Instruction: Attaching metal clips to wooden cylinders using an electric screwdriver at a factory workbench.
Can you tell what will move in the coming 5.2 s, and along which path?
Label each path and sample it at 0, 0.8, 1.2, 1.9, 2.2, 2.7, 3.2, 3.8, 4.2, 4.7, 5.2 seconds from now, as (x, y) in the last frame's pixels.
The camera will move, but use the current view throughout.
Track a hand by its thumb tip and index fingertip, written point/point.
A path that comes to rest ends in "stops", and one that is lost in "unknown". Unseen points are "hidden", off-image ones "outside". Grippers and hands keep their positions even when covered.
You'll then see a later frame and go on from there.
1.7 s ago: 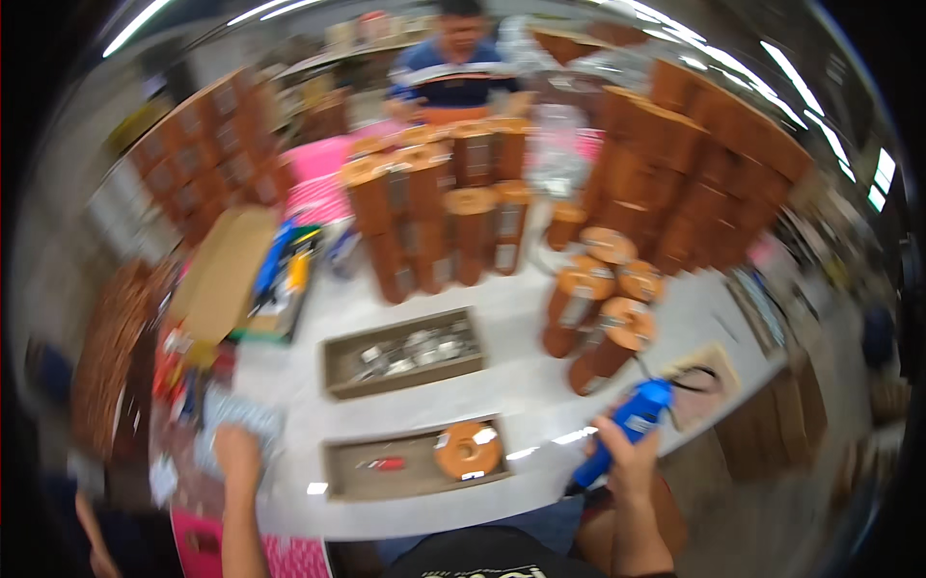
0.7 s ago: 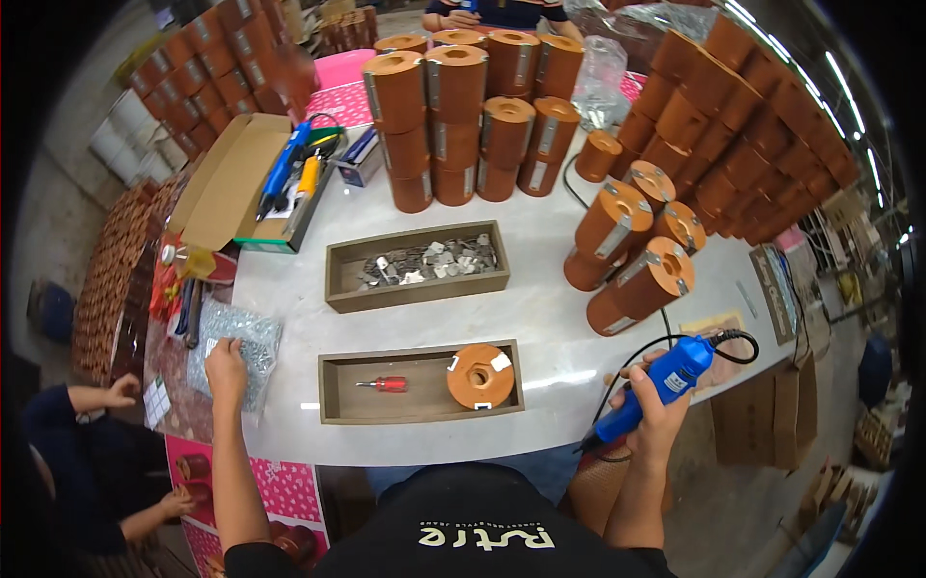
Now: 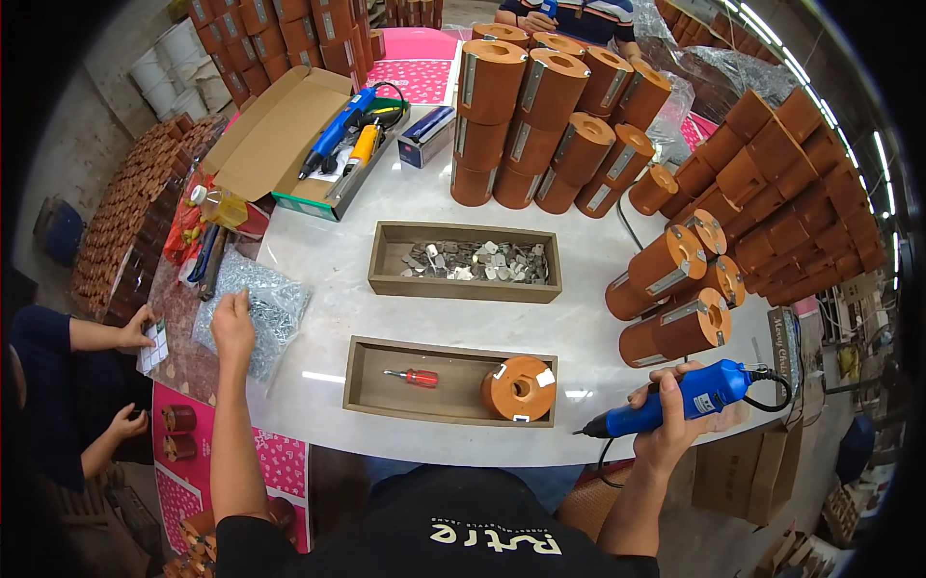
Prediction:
blue electric screwdriver: (673, 400) (587, 210) (594, 212) (664, 266) (695, 300) (677, 347) (726, 386) (715, 422) (637, 500) (670, 488) (702, 474)
left hand: (241, 290)/(241, 307) (235, 292)/(253, 295) (347, 275)/(342, 265) (363, 267)/(361, 269) (350, 280)/(358, 281) (488, 326)/(498, 359) (508, 266)/(491, 262) (492, 272)/(480, 267) (457, 266)/(444, 261) (470, 285)/(468, 285) (482, 362)/(478, 365)
right hand: (667, 378)/(683, 365) (558, 187)/(581, 180) (575, 184)/(597, 177) (677, 237)/(692, 220) (732, 273)/(742, 248) (703, 325)/(717, 282) (771, 372)/(773, 348) (709, 404)/(722, 393) (605, 566)/(577, 513) (596, 573)/(526, 514) outside

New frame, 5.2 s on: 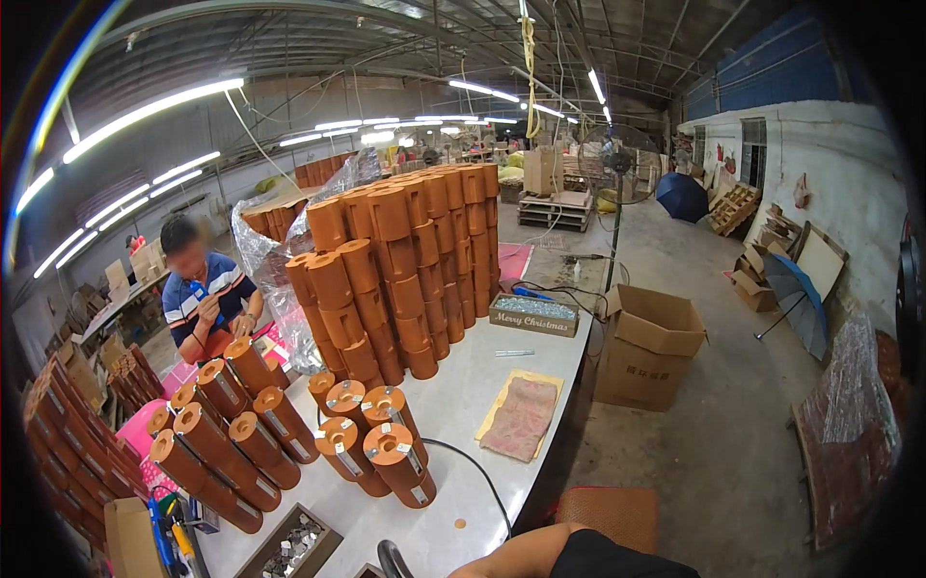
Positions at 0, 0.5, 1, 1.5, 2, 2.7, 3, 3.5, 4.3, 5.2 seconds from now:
blue electric screwdriver: (447, 540) (448, 512) (436, 567) (435, 571) (433, 574) (423, 513) (397, 529) (399, 526) (392, 533) (374, 542)
right hand: outside (458, 556)/(431, 535) outside outside outside (398, 527)/(389, 505) (372, 544)/(364, 524) (372, 528)/(367, 508) (376, 530)/(372, 506) (378, 517)/(355, 501)

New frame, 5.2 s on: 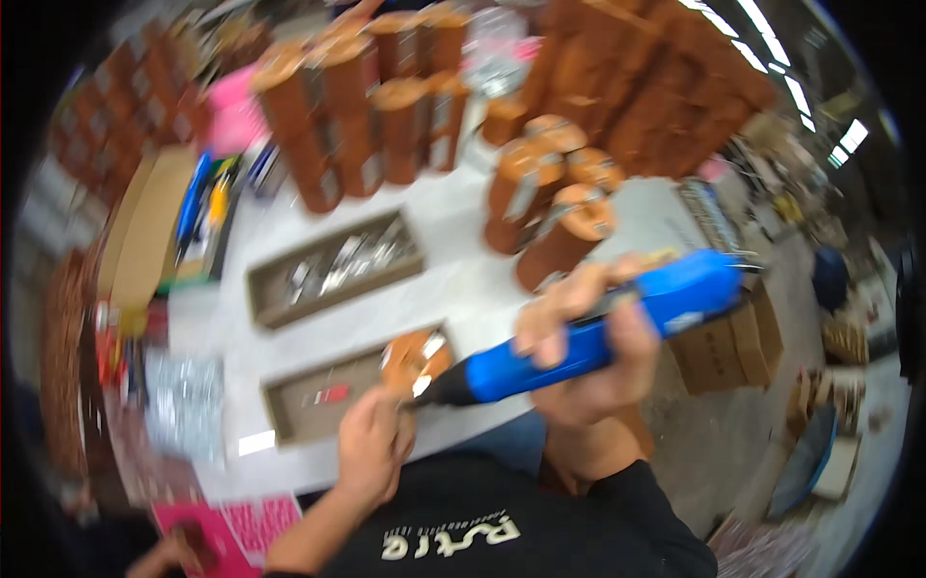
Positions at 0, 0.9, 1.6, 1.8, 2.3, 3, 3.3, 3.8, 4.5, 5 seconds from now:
blue electric screwdriver: (593, 335) (512, 354) (468, 371) (432, 383) (395, 397) (409, 381) (429, 380) (542, 333) (504, 376) (485, 352)
rectangular wooden tray: (359, 387) (359, 387) (359, 387) (359, 387) (359, 387) (359, 387) (359, 387) (359, 387) (365, 402) (373, 417)
small metal clip: hidden (432, 386) (434, 386) (435, 386) (437, 384) (437, 386) (436, 385) (432, 385) (448, 379) (442, 361)
left hand: (391, 397)/(411, 397) (429, 402)/(425, 388) (428, 404)/(427, 388) (427, 407)/(428, 388) (428, 406)/(430, 386) (427, 411)/(429, 386) (426, 410)/(430, 389) (427, 412)/(391, 338) (432, 402)/(394, 371) (412, 396)/(409, 332)
right hand: (634, 307)/(618, 264) (560, 354)/(540, 262) (462, 380)/(487, 282) (412, 395)/(438, 297) (374, 415)/(394, 322) (381, 405)/(402, 314) (396, 402)/(401, 323) (518, 327)/(544, 200) (472, 390)/(472, 362) (446, 362)/(461, 334)

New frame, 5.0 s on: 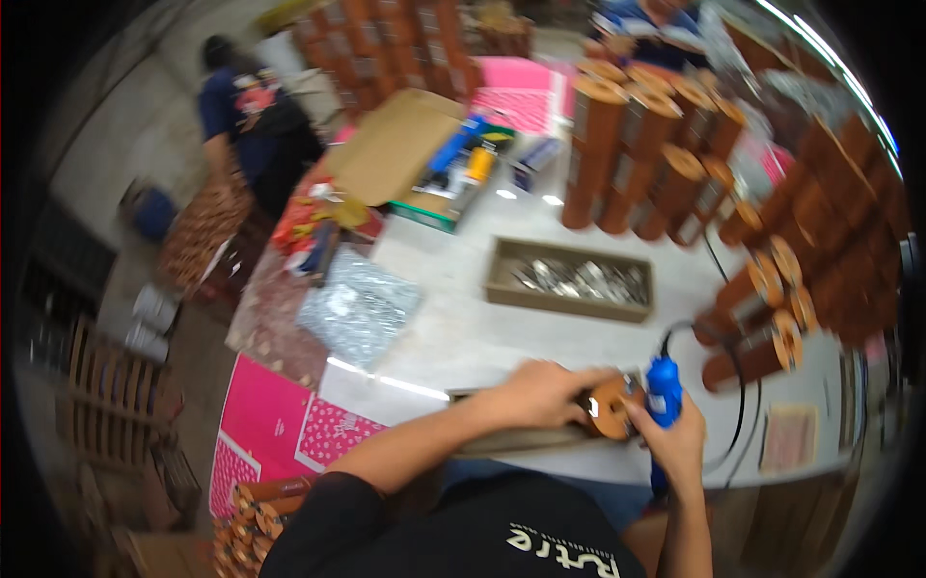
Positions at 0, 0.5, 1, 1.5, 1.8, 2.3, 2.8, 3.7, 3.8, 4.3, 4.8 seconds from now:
blue electric screwdriver: (663, 416) (676, 391) (686, 404) (659, 416) (667, 430) (755, 457) (754, 466) (746, 467) (743, 464) (703, 433) (695, 441)
wooden cylinder with metal clips: (609, 406) (626, 391) (631, 392) (611, 402) (631, 391) stops
rectangular wooden tray: (535, 419) (553, 424) (552, 432) (548, 408) (569, 376) (580, 368) stops
small metal clip: (629, 405) (633, 387) (638, 370) (601, 388) (621, 376) stops
left hand: (584, 420)/(613, 368) (599, 412)/(624, 346) (604, 427)/(644, 355) (613, 439)/(588, 378) (634, 429)/(618, 365) (561, 449)/(574, 439) (573, 272)/(560, 269) (566, 275)/(552, 273) (560, 272)/(545, 273) (620, 366)/(618, 358) (598, 423)/(626, 413)
right hand: (632, 407)/(651, 392) (650, 390)/(662, 367) (660, 393)/(667, 389) (638, 412)/(654, 407) (649, 420)/(660, 420) (772, 439)/(769, 420) (780, 455)/(782, 432) (746, 455)/(751, 440) (741, 449)/(745, 436) (684, 420)/(690, 412) (671, 433)/(678, 421)

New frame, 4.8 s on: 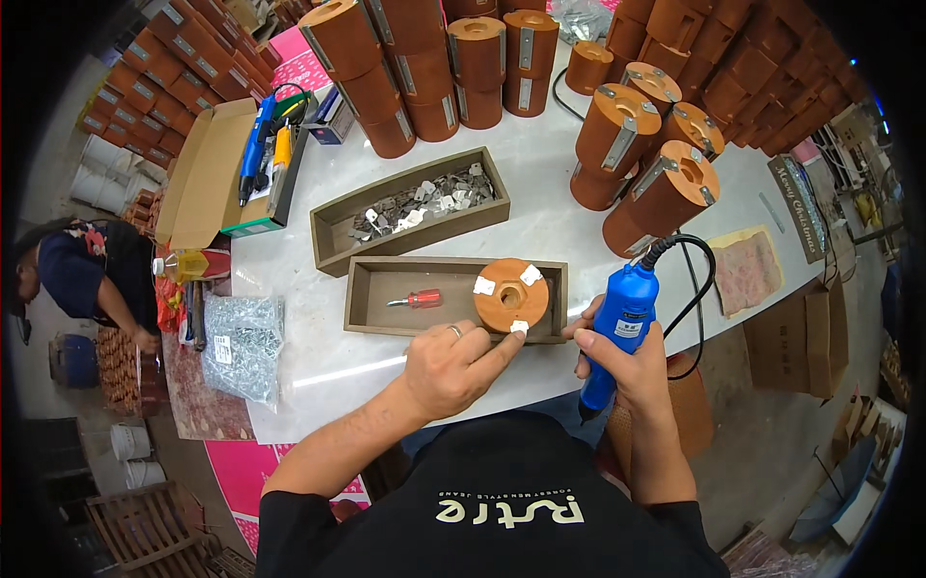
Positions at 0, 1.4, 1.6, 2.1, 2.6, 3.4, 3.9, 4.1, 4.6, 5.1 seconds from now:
blue electric screwdriver: (616, 332) (692, 334) (700, 338) (711, 336) (703, 329) (683, 328) (671, 274) (657, 269) (621, 262) (587, 259)
left hand: (491, 355)/(516, 333) (503, 377)/(511, 394) (505, 368)/(505, 389) (512, 370)/(525, 363) (517, 363)/(525, 379) (468, 329)/(515, 373) (514, 340)/(506, 317) (524, 334)/(515, 311) stops
right hand: (580, 336)/(587, 316) (735, 317)/(715, 275) (756, 312)/(736, 272) (783, 307)/(765, 277) (782, 290)/(763, 264) (798, 307)/(765, 232) (730, 249)/(712, 173) (705, 246)/(695, 168) (611, 237)/(621, 163) (543, 244)/(555, 175)

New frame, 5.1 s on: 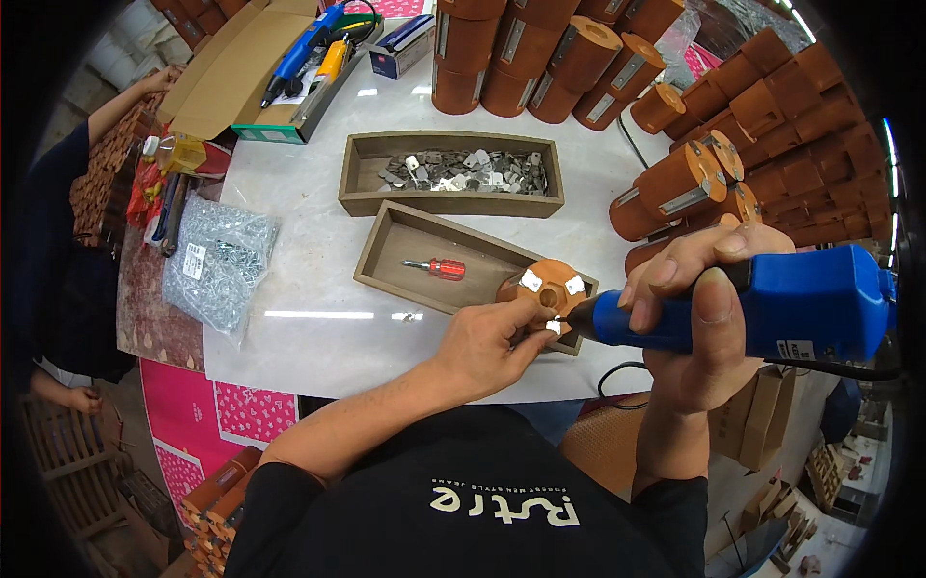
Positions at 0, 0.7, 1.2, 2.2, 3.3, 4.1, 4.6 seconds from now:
blue electric screwdriver: (735, 312) (720, 311) (731, 318) (699, 374) (662, 361) (661, 372) (612, 353)
wooden cylinder with metal clips: (544, 295) (544, 295) (544, 295) (648, 124) (614, 162) stops
wooden cylinder with metal strips: outside outside outside outside outside outside (485, 37)
left hand: (549, 333)/(548, 315) (550, 339)/(546, 319) (547, 342)/(546, 309) (648, 150)/(654, 108) (351, 147)/(358, 181) outside (489, 76)/(458, 22)
right hand: (710, 286)/(726, 233) (680, 299)/(698, 241) (638, 314)/(676, 232) (688, 354)/(697, 348) (640, 347)/(653, 333) (641, 357)/(654, 349) (585, 352)/(604, 334)

